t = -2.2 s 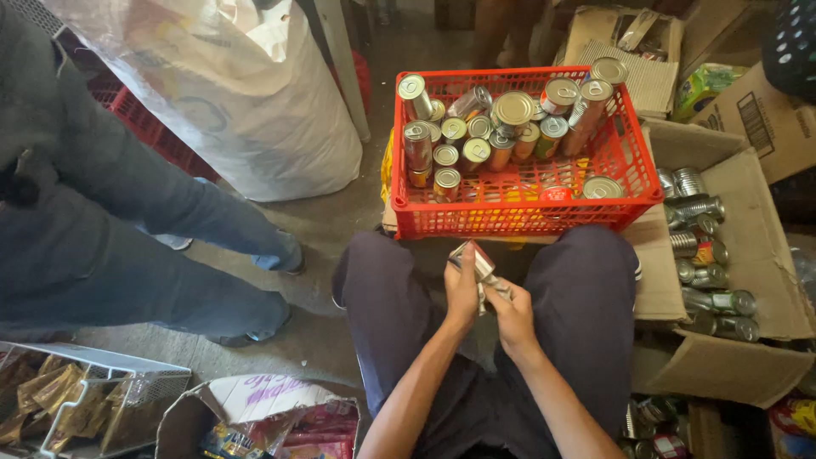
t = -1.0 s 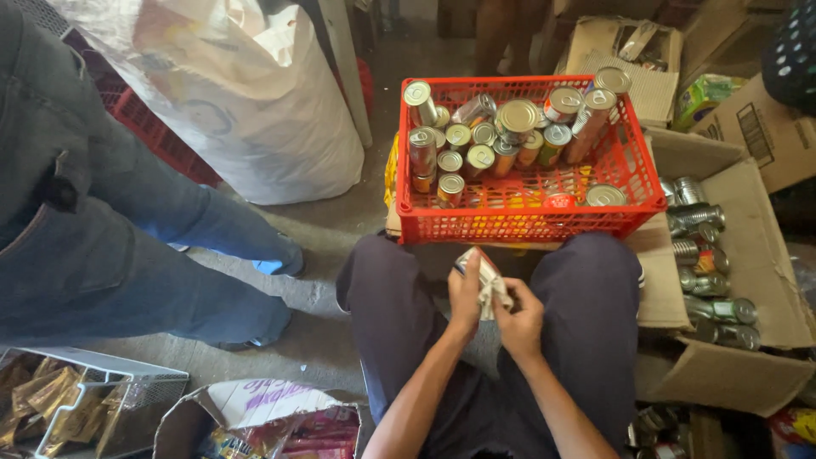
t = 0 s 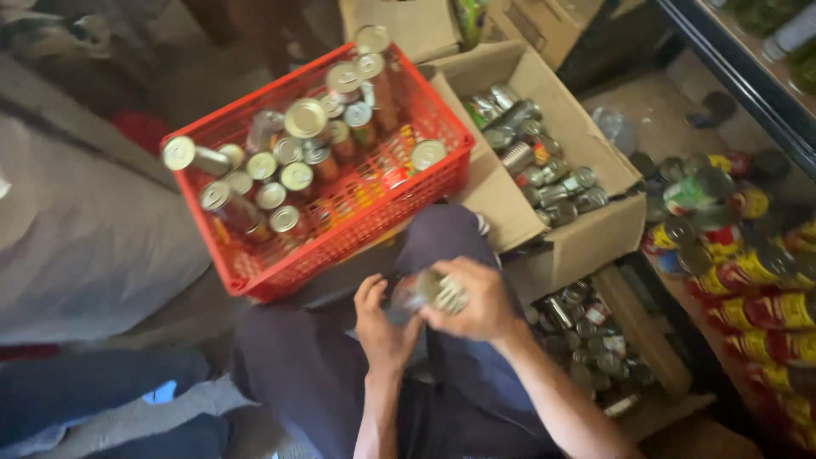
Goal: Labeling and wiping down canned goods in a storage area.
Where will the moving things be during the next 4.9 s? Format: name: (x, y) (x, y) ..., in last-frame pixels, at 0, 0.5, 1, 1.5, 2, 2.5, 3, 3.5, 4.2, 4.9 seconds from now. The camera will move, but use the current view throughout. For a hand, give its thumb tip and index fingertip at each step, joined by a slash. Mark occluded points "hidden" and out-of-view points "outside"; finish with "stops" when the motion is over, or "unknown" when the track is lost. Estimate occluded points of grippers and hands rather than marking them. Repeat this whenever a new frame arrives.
off-white wiping cloth: (450, 295) (550, 173) (520, 203) (553, 185) (500, 183) (395, 235) (362, 238) (330, 300) (371, 286) (373, 303)
small can with red and white label: (418, 291) (532, 189) hidden hidden hidden hidden hidden hidden hidden hidden
small can with orange and yellow label: (288, 223) (288, 223) (288, 223) (288, 223) (288, 223) (285, 201) (277, 268) (347, 267) (364, 280) (368, 267)
left hand: (421, 309)/(385, 283) (415, 287)/(402, 282) (410, 282)/(400, 283) (408, 281)/(400, 284) (330, 221)/(315, 194) (289, 203)/(283, 198) (259, 266)/(275, 240) (331, 258)/(345, 258) (356, 258)/(378, 267) (357, 256)/(375, 267)
right hand: (419, 312)/(431, 271) (528, 177)/(538, 174) (508, 207)/(521, 194) (540, 178)/(546, 175) (478, 180)/(478, 173) (397, 234)/(379, 213) (370, 241)/(369, 214) (342, 319)/(326, 320) (375, 294)/(371, 286) (372, 298)/(373, 288)

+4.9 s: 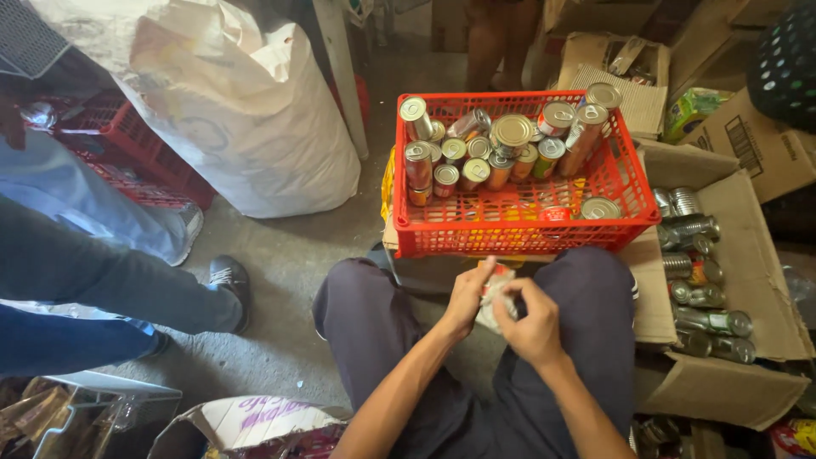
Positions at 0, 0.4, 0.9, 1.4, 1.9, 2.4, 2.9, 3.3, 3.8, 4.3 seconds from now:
left hand: (494, 261)/(501, 279) (495, 259)/(498, 270) (490, 255)/(501, 265) (491, 260)/(496, 275) (494, 259)/(492, 275) (473, 253)/(488, 285) (492, 259)/(492, 272) (483, 251)/(497, 269) (483, 257)/(493, 278) (504, 264)/(500, 276)

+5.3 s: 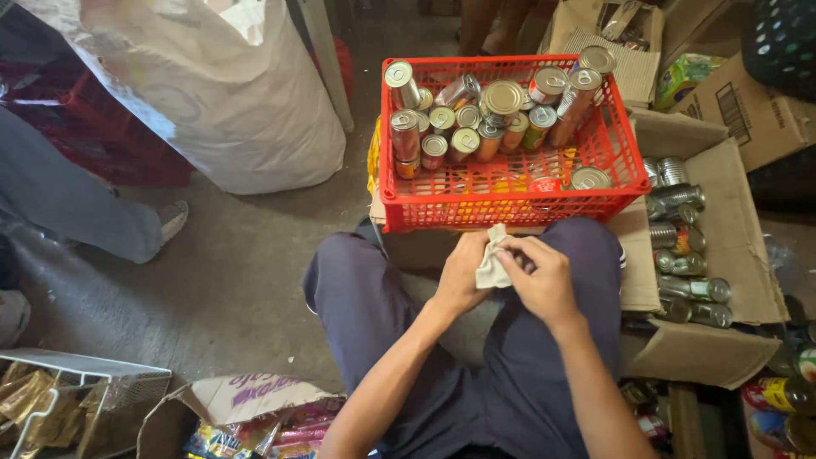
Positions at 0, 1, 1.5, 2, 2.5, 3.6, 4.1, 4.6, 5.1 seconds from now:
off-white wiping cloth: (493, 260) (500, 266) (491, 250) (485, 251) (507, 260) (501, 241) (497, 246) (495, 244) (522, 249)
small can with orange and yellow label: (482, 255) (487, 262) (479, 258) (473, 255) (456, 232) (483, 241) (478, 235) (476, 237) (477, 250)
left hand: (503, 265)/(496, 240) (496, 270)/(493, 250) (492, 265)/(486, 239) (487, 260)/(481, 235) (483, 232)/(468, 223) (475, 217)/(489, 235) (470, 214)/(483, 236) (466, 213)/(475, 230) (472, 224)/(476, 238)
right hand: (500, 254)/(500, 248) (502, 261)/(504, 256) (483, 259)/(478, 252) (485, 254)/(476, 247) (519, 255)/(512, 249) (505, 244)/(505, 239) (504, 258)/(503, 244) (500, 253)/(503, 240) (526, 262)/(534, 250)

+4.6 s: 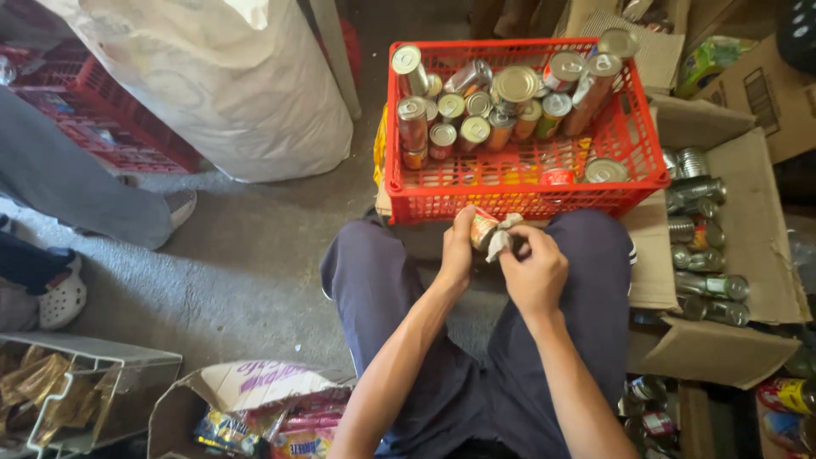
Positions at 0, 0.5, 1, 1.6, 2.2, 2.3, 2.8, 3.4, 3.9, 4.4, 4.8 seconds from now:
off-white wiping cloth: (502, 237) (530, 243) (585, 311) (722, 284) (674, 268) (671, 256) (526, 149) (490, 129) (530, 231) (510, 234) (500, 220)
small can with orange and yellow label: (483, 229) (484, 243) (561, 288) (708, 284) stops
ribbed silver can: (472, 134) (472, 134) (472, 134) (472, 134) (472, 134) (472, 134) (472, 134) (479, 126) (483, 231) (484, 244) (477, 241)
left hand: (473, 205)/(482, 222) (478, 217)/(483, 231) (555, 292)/(556, 267) (534, 261)/(523, 244) (543, 265)/(532, 255) (545, 261)/(532, 257) (548, 264)/(528, 265) (512, 231)/(497, 225) (487, 232)/(453, 212) (469, 192)/(498, 210) (468, 208)/(483, 214)
right hand: (507, 247)/(511, 234) (534, 256)/(542, 245) (551, 309)/(582, 279) (701, 273)/(717, 290) (664, 261)/(669, 258) (659, 244)/(660, 241) (510, 156)/(518, 128) (477, 142)/(494, 122) (507, 249)/(513, 210) (523, 229)/(505, 213) (508, 230)/(505, 212)

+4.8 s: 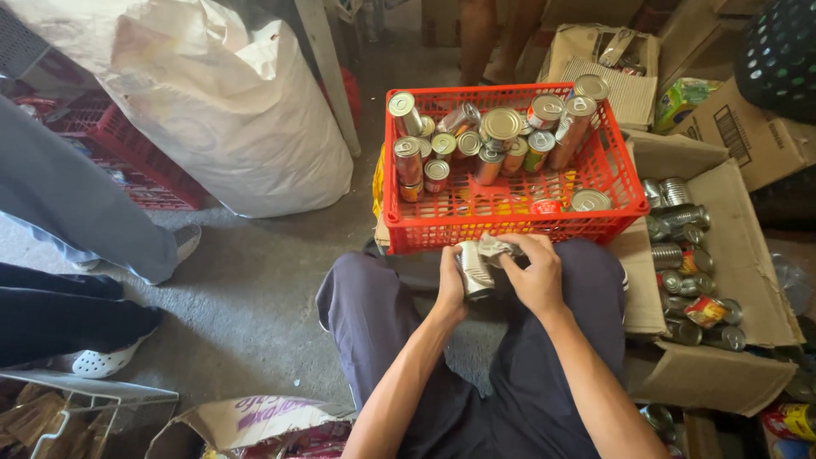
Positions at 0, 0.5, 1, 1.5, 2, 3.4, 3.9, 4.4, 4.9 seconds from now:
off-white wiping cloth: (495, 247) (479, 265) (480, 285) (485, 284) (491, 280) (490, 261) (482, 256) (482, 272) (483, 279)
right hand: (503, 257)/(500, 240) (478, 279)/(472, 269) (474, 291)/(468, 284) (482, 288)/(476, 279) (483, 284)/(480, 272) (492, 263)/(488, 253) (485, 264)/(483, 253) (481, 271)/(480, 263) (479, 280)/(478, 272)

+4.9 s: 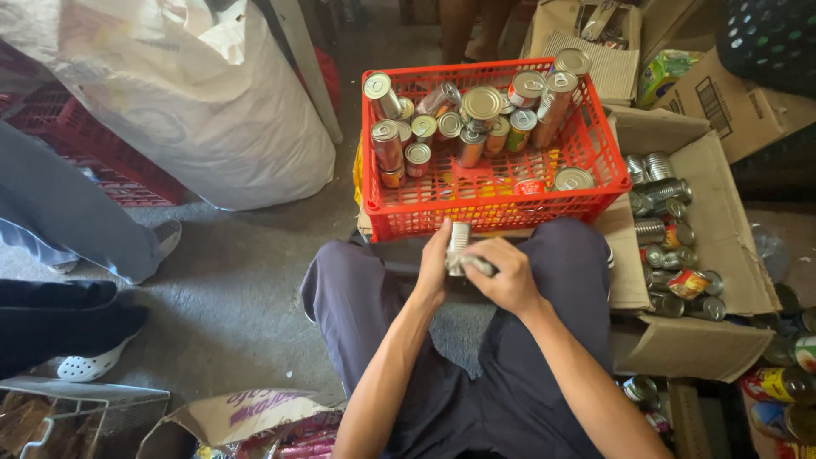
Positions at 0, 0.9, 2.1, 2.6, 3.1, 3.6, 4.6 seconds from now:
off-white wiping cloth: (467, 264) (477, 272) (497, 245) (487, 245) (489, 255) (493, 263) (492, 238)
ribbed silver can: (458, 246) (458, 246) (470, 247) (471, 252) (465, 246) (474, 253) (467, 246)
left hand: (448, 221)/(460, 232) (446, 217)/(466, 226) (480, 269)/(476, 229) (473, 268)/(478, 240) (467, 251)/(472, 226) (466, 258)/(480, 235) (473, 256)/(471, 230)
right hand: (463, 265)/(462, 256) (465, 274)/(463, 266) (503, 247)/(502, 232) (495, 245)/(492, 235) (490, 256)/(489, 247) (492, 251)/(496, 252) (504, 243)/(498, 236)

